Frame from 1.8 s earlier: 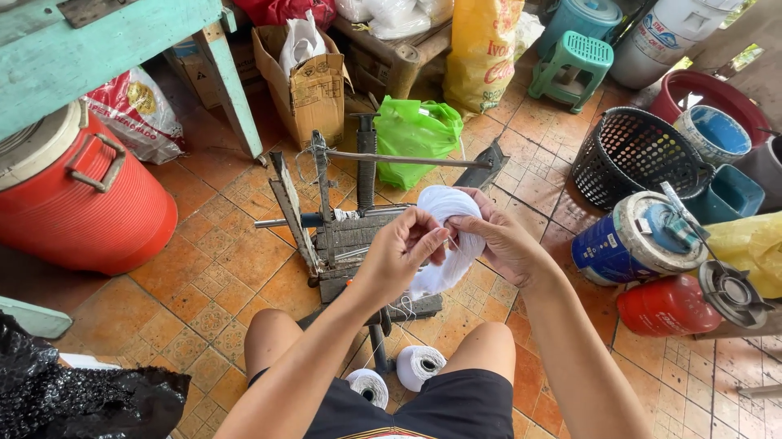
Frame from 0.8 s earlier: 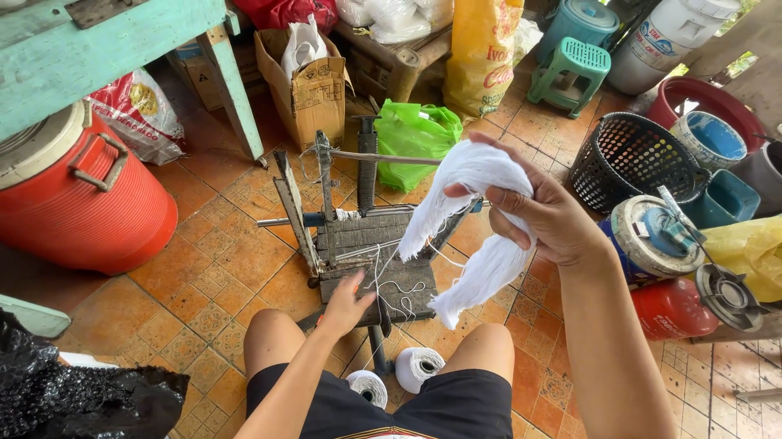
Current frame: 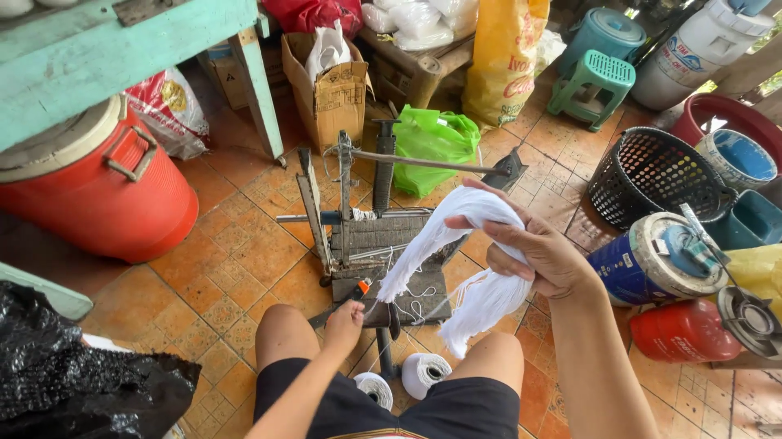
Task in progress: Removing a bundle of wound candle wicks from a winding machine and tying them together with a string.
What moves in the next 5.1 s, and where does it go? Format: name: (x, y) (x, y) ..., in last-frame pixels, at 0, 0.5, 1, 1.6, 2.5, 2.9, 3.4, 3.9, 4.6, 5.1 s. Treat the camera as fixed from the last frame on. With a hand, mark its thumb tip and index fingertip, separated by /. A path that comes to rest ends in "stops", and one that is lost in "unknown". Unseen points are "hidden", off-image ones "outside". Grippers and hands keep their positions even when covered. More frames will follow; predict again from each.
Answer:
bundle of white candle wicks: (470, 244) (450, 251) (446, 253) (453, 249) (446, 264) (457, 264) (469, 241) (481, 220) (463, 243) (471, 218)
left hand: (365, 312)/(365, 307) (414, 337)/(423, 326) (408, 268)/(409, 246) (355, 281)/(356, 276) (442, 299)/(418, 199) (454, 282)/(460, 185) (470, 226)/(485, 150) (486, 187)/(510, 105) (469, 236)/(507, 165) (465, 225)/(490, 153)
right hand: (486, 229)/(468, 180) (459, 229)/(446, 191) (448, 236)/(437, 189) (471, 239)/(454, 192) (453, 272)/(436, 211) (462, 290)/(469, 206) (425, 287)/(428, 274) (406, 301)/(398, 304) (453, 256)/(477, 196) (484, 220)/(496, 180)

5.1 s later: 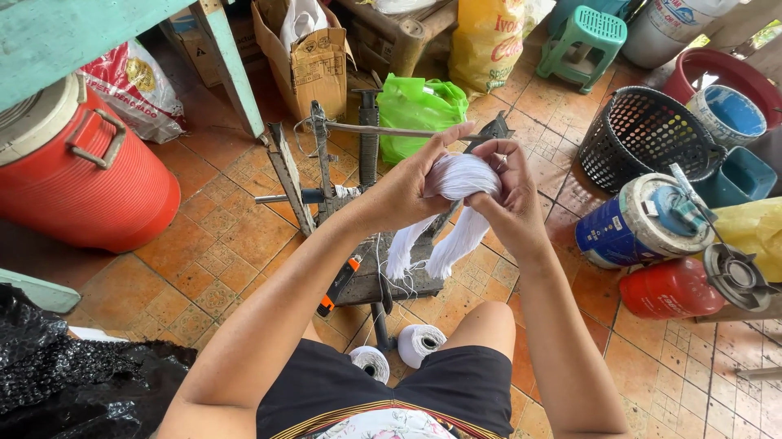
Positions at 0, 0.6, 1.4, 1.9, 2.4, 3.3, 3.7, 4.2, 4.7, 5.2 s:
bundle of white candle wicks: (455, 195) (450, 195) (437, 261) (476, 255) (492, 247) (442, 231) (451, 230) (427, 213) (433, 200) (422, 199)
left hand: (449, 203)/(472, 124) (459, 199)/(461, 114) (456, 202)/(448, 184) (436, 308)/(444, 303) (472, 273)/(465, 253) (439, 206)/(429, 167) (445, 211)/(453, 136) (432, 205)/(449, 142) (422, 203)/(429, 154) (427, 204)/(412, 132)
right hand: (469, 197)/(479, 153) (463, 188)/(478, 150) (443, 229)/(437, 220) (507, 208)/(506, 205) (507, 211)/(506, 205) (414, 297)/(412, 257) (432, 271)/(435, 232) (436, 226)/(437, 192) (440, 204)/(439, 177) (428, 201)/(428, 168)

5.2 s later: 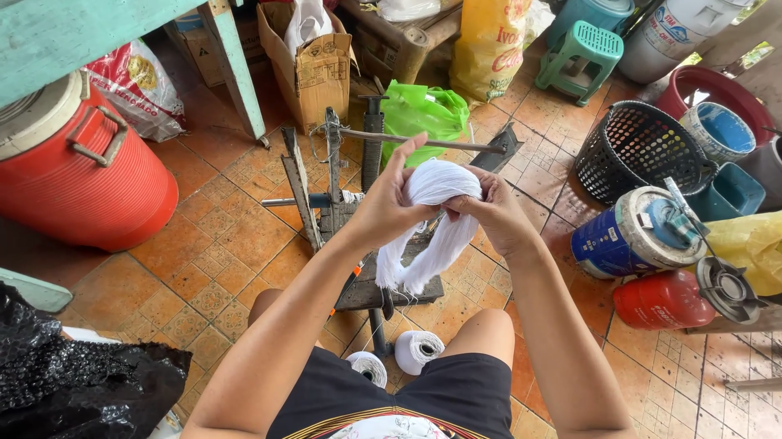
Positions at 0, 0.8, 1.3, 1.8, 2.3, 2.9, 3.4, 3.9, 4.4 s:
bundle of white candle wicks: (437, 207) (448, 193) (446, 192) (483, 214) (505, 225) (523, 274) (492, 364) (506, 369) (495, 351)
left hand: (444, 213)/(431, 141) (446, 232)/(443, 186) (460, 286)/(467, 254) (439, 307)/(458, 299) (438, 323)/(449, 314) (428, 334)/(424, 333) (449, 353)/(444, 350) (438, 338)/(437, 334) (366, 289)/(366, 289)
right hand: (442, 210)/(442, 177) (478, 167)/(476, 165) (465, 132)/(467, 124) (527, 124)/(533, 134) (564, 167)/(573, 179) (619, 249)/(618, 263) (558, 397)/(561, 391) (434, 355)/(437, 325) (429, 333)/(441, 311)

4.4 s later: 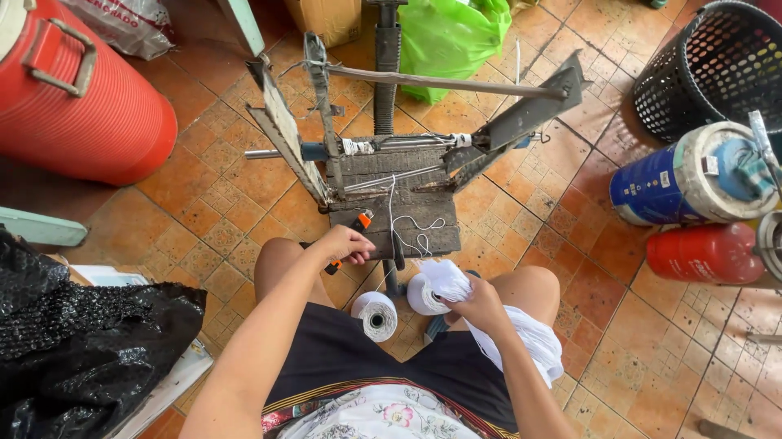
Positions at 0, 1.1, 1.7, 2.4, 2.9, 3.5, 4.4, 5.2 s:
bundle of white candle wicks: (513, 327) (511, 310) (511, 315) (515, 318) (514, 327) stops
orange and black utility knife: (352, 234) (352, 234) (352, 234) (352, 234) (352, 234) (352, 234) (350, 246) (387, 232)
left hand: (373, 248)/(373, 246) (423, 242)/(421, 237) (445, 244)/(452, 239) (415, 230)/(419, 231) (437, 228)/(441, 241) (396, 198)/(406, 212) (352, 260)/(343, 246) (394, 242)/(386, 232)
right hand: (440, 303)/(456, 277) (452, 267)/(464, 267) (458, 275)/(471, 271) (457, 276)/(470, 269) (441, 285)/(460, 269) (426, 295)/(446, 268) (418, 213)/(414, 218) (417, 238)/(422, 245)

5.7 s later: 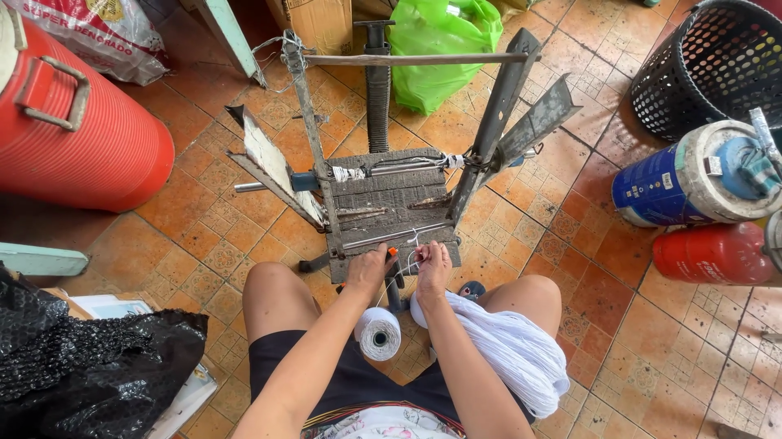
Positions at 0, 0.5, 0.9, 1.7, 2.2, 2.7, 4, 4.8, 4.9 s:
bundle of white candle wicks: (511, 348) (511, 348) (511, 348) (511, 348) (511, 348) (511, 348) (495, 355) (448, 281) (428, 266)
orange and black utility knife: (386, 257) (377, 255) (366, 243) (351, 266) stops
piece of white string: (415, 256) (417, 261) (426, 264) (412, 245) (418, 236) (463, 252) (485, 293) hidden hidden
left hand: (396, 259)/(383, 256) (385, 262)/(372, 257) (373, 253)/(361, 234) (369, 218)/(379, 223) (371, 221)/(380, 225) (427, 245)/(431, 255) (605, 330)/(601, 345) (482, 264)/(491, 273) (447, 241)/(466, 262)
right hand: (432, 240)/(432, 255) (439, 251)/(438, 263) (456, 241)/(449, 248) (413, 227)/(416, 231) (421, 227)/(422, 230) (470, 243)/(458, 236) (566, 381)/(546, 374) (482, 308)/(471, 250) (470, 277)/(458, 227)

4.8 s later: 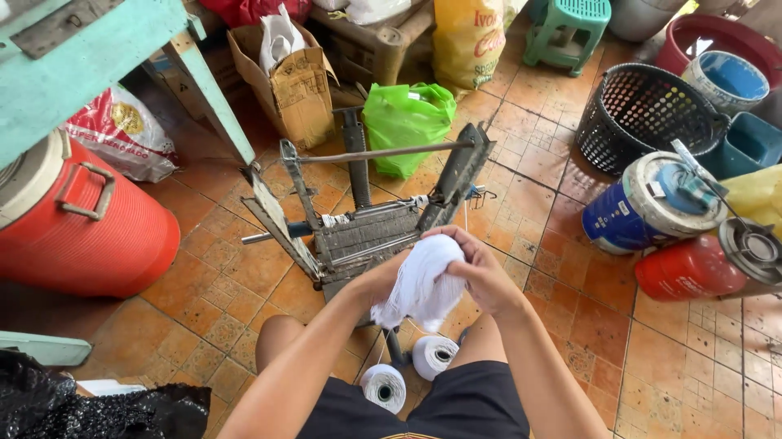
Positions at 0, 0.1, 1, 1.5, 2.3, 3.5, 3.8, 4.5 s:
bundle of white candle wicks: (425, 280) (404, 270) (406, 278) (405, 258) (433, 227) (441, 232) (446, 241) (418, 264)
orange and black utility knife: (346, 297) (346, 297) (346, 297) (346, 297) (346, 297) (346, 297) (340, 275) (343, 254)
spool of white thread: (435, 356) (435, 356) (435, 356) (435, 356) (431, 323) (417, 316) stops
left hand: (438, 246)/(449, 255) (407, 230)/(429, 251) (396, 237)/(401, 248) (360, 245)/(372, 241) (419, 337)/(423, 328) (386, 311)/(383, 298) (348, 296)/(335, 287) (394, 233)/(405, 245)
right hand: (440, 276)/(427, 235) (427, 253)/(414, 220) (418, 288)/(399, 236) (419, 249)/(409, 227) (453, 216)/(450, 186) (471, 232)/(469, 198) (475, 239)/(470, 206) (449, 267)/(431, 242)

